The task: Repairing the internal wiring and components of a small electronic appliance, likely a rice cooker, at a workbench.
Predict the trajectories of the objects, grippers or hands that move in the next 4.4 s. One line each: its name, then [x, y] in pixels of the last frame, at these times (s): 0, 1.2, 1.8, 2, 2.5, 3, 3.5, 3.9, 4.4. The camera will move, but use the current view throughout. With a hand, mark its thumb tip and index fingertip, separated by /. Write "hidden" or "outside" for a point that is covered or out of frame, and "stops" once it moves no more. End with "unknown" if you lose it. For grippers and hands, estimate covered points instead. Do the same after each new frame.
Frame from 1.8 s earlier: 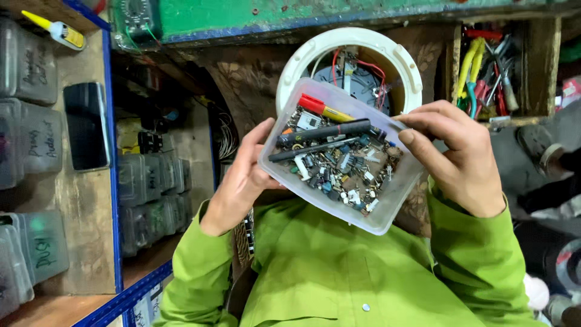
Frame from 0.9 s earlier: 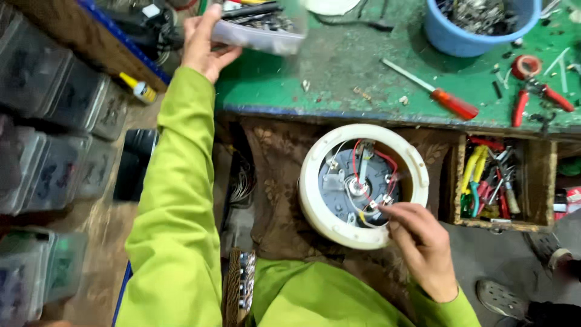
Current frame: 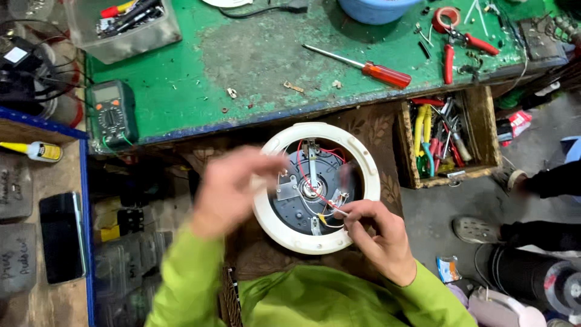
thin metal screw: [340, 211] [336, 232] [334, 228] [334, 227] hidden hidden hidden hidden [332, 233]
left hand: [279, 183]/[284, 162] [332, 227]/[333, 224] [332, 228]/[327, 225] [330, 229]/[330, 225] [332, 232]/[330, 227] [330, 231]/[330, 229] [327, 231]/[335, 227] [327, 231]/[328, 232] [328, 230]/[324, 231]
right hand: [351, 222]/[352, 221] [339, 234]/[339, 231] [338, 232]/[338, 228] [340, 232]/[342, 228] [343, 234]/[341, 232] [344, 236]/[336, 241] [340, 240]/[334, 239] [341, 241]/[335, 243] [341, 241]/[336, 236]

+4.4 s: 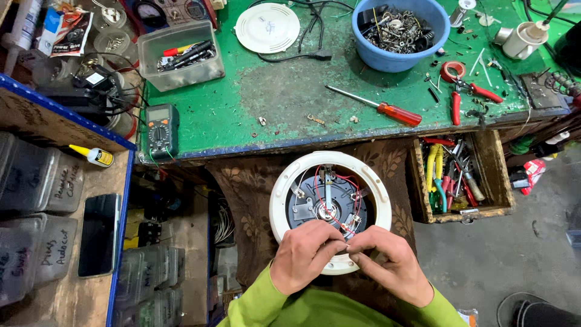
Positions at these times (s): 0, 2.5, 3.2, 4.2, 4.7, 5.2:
round white rice cooker with exposed wiring: [330, 210] [342, 186] [343, 194] [321, 203] stops
thin metal screw: [347, 245] hidden hidden hidden [311, 178] [313, 181]
left hand: [343, 241]/[339, 243] [325, 173]/[316, 143] [334, 171]/[326, 141] [315, 189]/[320, 181] [306, 179]/[309, 174] [303, 179]/[306, 172]

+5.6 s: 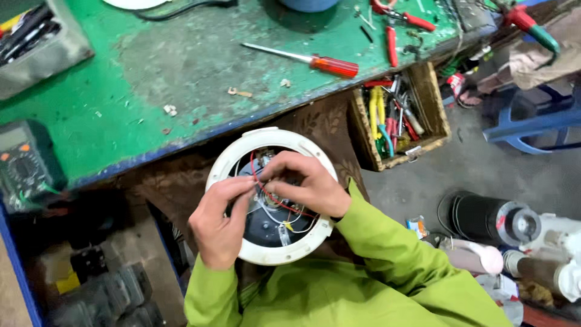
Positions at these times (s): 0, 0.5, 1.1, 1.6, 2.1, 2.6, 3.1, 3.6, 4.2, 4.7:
red-handled wire stripper: [401, 25] [401, 25] [401, 25] [405, 27] [481, 24] [419, 23] [403, 29] stops
thin metal screw: [259, 186] [262, 187] [263, 187] [259, 187] [256, 190] [249, 181] [246, 181] [243, 182] [238, 186] [240, 187]
left hand: [252, 186]/[254, 183] [255, 189]/[258, 183] [258, 189]/[256, 187] [257, 189]/[253, 186] [249, 191]/[250, 184] [241, 187]/[241, 182] [238, 182]/[241, 175] [242, 186]/[239, 178] [230, 190]/[234, 183] [234, 190]/[236, 183]
right hand: [264, 187]/[261, 177] [268, 189]/[267, 184] [272, 187]/[271, 180] [394, 56]/[413, 42] [474, 46]/[481, 50] [404, 49]/[416, 55] outside outside [266, 76]/[264, 60] [267, 185]/[256, 179]

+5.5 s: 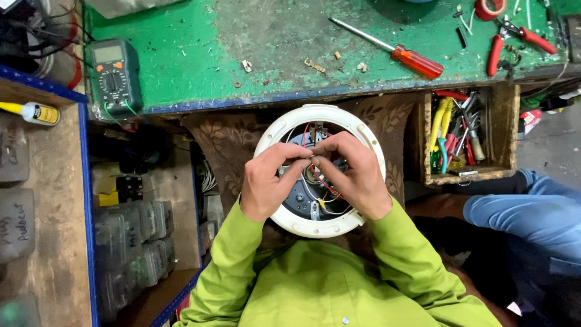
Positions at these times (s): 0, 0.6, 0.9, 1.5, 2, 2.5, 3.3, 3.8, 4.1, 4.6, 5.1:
left hand: [309, 157]/[311, 151] [313, 160]/[309, 156] [310, 157]/[316, 150] [307, 160]/[311, 156] [308, 160]/[310, 155] [312, 160]/[306, 166] [313, 157]/[308, 165] [315, 160]/[315, 157] [314, 164]/[317, 157] stops
right hand: [314, 159]/[314, 148] [315, 161]/[316, 157] [316, 162]/[320, 154] [319, 162]/[318, 158] [320, 163]/[319, 157] [313, 169]/[315, 163] [314, 167]/[316, 162] [317, 166]/[319, 160] [322, 163]/[323, 161] [325, 162]/[329, 168] [323, 165]/[325, 160]

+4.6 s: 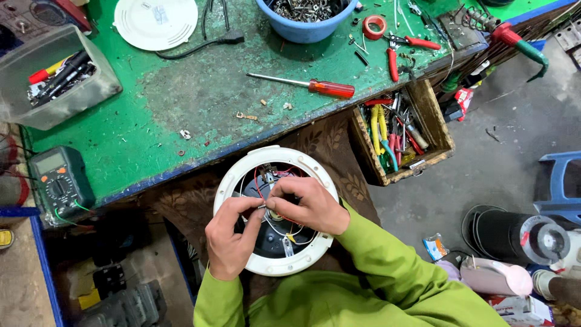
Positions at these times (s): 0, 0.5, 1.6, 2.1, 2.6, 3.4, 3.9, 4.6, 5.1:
small black ring: [354, 22] [354, 22] [354, 22] [354, 22] [347, 59] [331, 140] [333, 148] [327, 141] [317, 129]
right hand: [268, 202]/[275, 205] [267, 205]/[268, 199] [273, 198]/[272, 194] [367, 34]/[363, 14] [358, 37]/[359, 30] [336, 145]/[328, 131] [337, 145]/[331, 138] [331, 144]/[330, 137] [310, 138]/[317, 133]

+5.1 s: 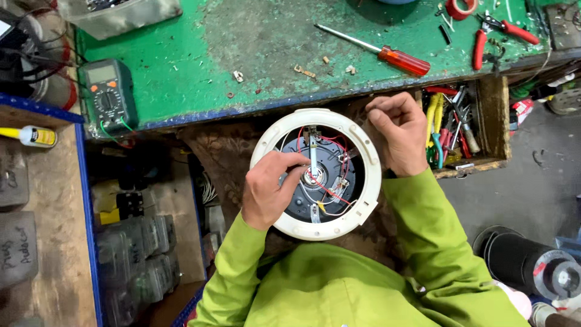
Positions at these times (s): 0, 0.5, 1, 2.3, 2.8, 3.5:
small black ring: [383, 101] [377, 84] [371, 67] stops
thin metal screw: [306, 166] [304, 163] [299, 161] hidden [203, 77] [200, 77]
left hand: [306, 165]/[308, 160] [302, 163]/[304, 161] [299, 164]/[300, 157] [281, 68]/[274, 69] [215, 96]/[208, 73] [268, 223]/[252, 171]
right hand: [372, 110]/[381, 107] [373, 69]/[380, 67] [385, 66]/[388, 59] [384, 67]/[387, 60] [391, 85]/[390, 82] [386, 165]/[373, 155]

